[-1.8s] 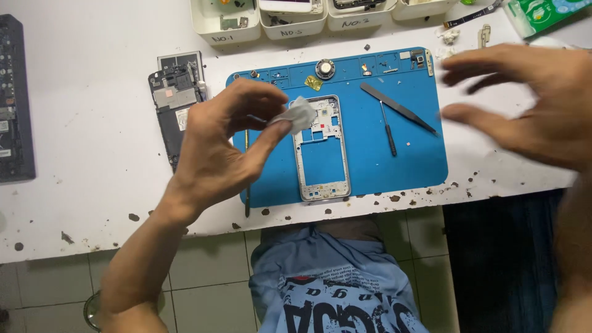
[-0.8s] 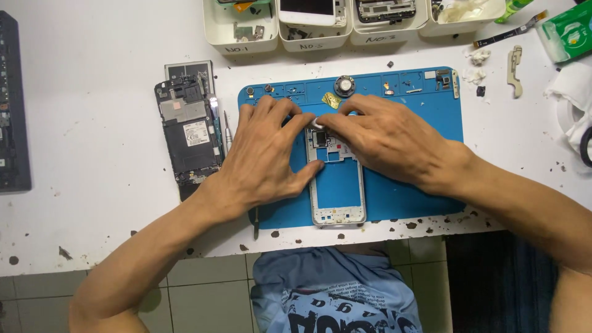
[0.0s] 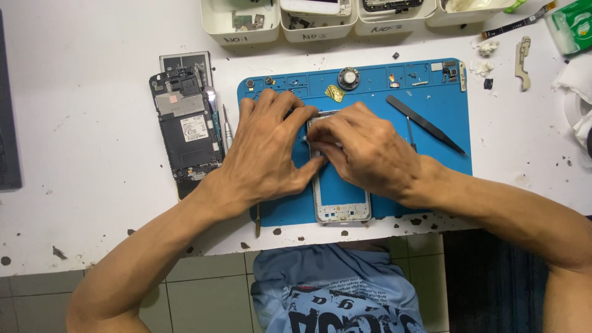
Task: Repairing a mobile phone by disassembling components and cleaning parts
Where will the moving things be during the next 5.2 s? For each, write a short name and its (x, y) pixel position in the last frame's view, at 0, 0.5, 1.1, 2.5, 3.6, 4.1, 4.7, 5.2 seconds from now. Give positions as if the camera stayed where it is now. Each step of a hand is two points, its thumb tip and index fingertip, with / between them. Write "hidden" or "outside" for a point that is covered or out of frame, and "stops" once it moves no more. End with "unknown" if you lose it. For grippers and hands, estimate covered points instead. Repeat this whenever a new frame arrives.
small piece of white cloth: (312, 141) (321, 125) (334, 105) (324, 133) hidden hidden (315, 126) (313, 126)
left hand: (323, 153)/(314, 121) (324, 159)/(319, 117) (326, 163)/(315, 108) (326, 160)/(316, 112) (324, 153)/(301, 124) (322, 158)/(314, 114) stops
right hand: (316, 140)/(315, 134) (315, 131)/(315, 123) (339, 107)/(346, 89) (330, 139)/(319, 122) (332, 124)/(326, 133) (328, 142)/(325, 140) (339, 132)/(333, 130) (345, 125)/(335, 127)

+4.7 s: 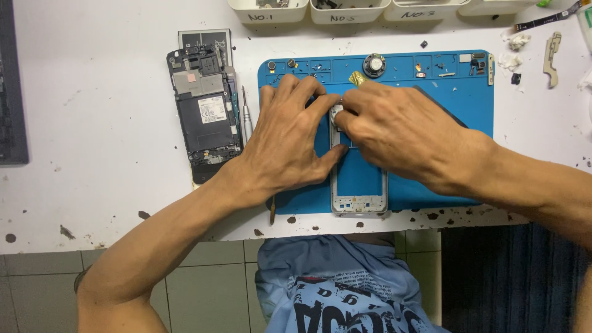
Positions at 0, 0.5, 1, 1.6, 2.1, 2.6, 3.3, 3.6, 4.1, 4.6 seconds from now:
small piece of white cloth: (337, 113) (334, 114) (344, 111) (341, 113) (338, 115) (345, 120) (345, 127) hidden hidden hidden
right hand: (361, 120)/(354, 119) (368, 114)/(357, 116) (358, 137)/(359, 140) (360, 130)/(357, 134) (350, 117)/(351, 120) (351, 123)/(350, 116) (363, 132)/(350, 129) (356, 121)/(348, 124) (378, 105)/(368, 106) (378, 115)/(373, 110)

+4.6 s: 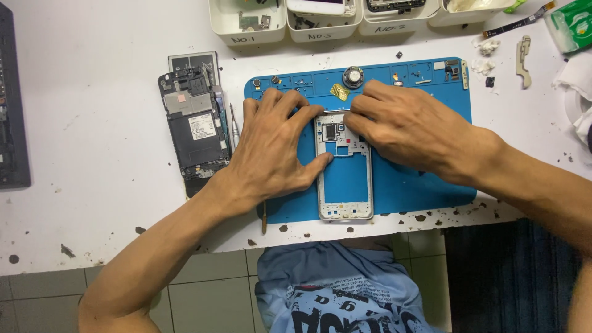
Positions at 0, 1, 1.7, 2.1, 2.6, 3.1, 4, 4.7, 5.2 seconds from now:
small piece of white cloth: hidden (429, 45) (480, 18) (469, 18) hidden hidden hidden hidden (426, 50)
small green flip-cap bottle: (513, 6) (513, 6) (513, 6) (513, 6) (513, 6) outside (388, 104) (398, 76) (381, 66)
left hand: (332, 159)/(322, 110) (311, 110)/(297, 69) (250, 55)/(232, 91) (263, 63)/(252, 90) (289, 86)/(280, 83) (317, 94)/(316, 64) (383, 107)/(402, 91) (397, 81)/(417, 41) (384, 63)/(386, 13)
right hand: (360, 123)/(355, 118) (456, 38)/(434, 31) (487, 10)/(469, 25) (468, 21)/(452, 22) outside outside (382, 116)/(366, 108) (387, 96)/(382, 79) (438, 54)/(438, 21)

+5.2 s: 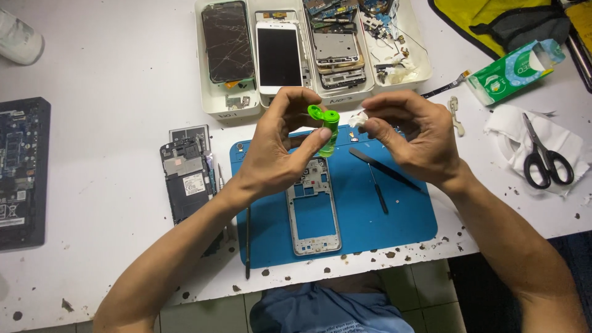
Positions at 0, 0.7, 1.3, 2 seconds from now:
small piece of white cloth: (358, 119) (345, 121) (348, 136) (356, 124)
small green flip-cap bottle: (328, 131) (337, 132) (332, 138) (345, 137)
left hand: (324, 131)/(320, 99) (335, 139)/(337, 113) (327, 141)/(346, 125) (342, 143)/(348, 111)
right hand: (367, 122)/(362, 100) (351, 130)/(351, 127) (349, 138)/(373, 118) (364, 132)/(378, 88)

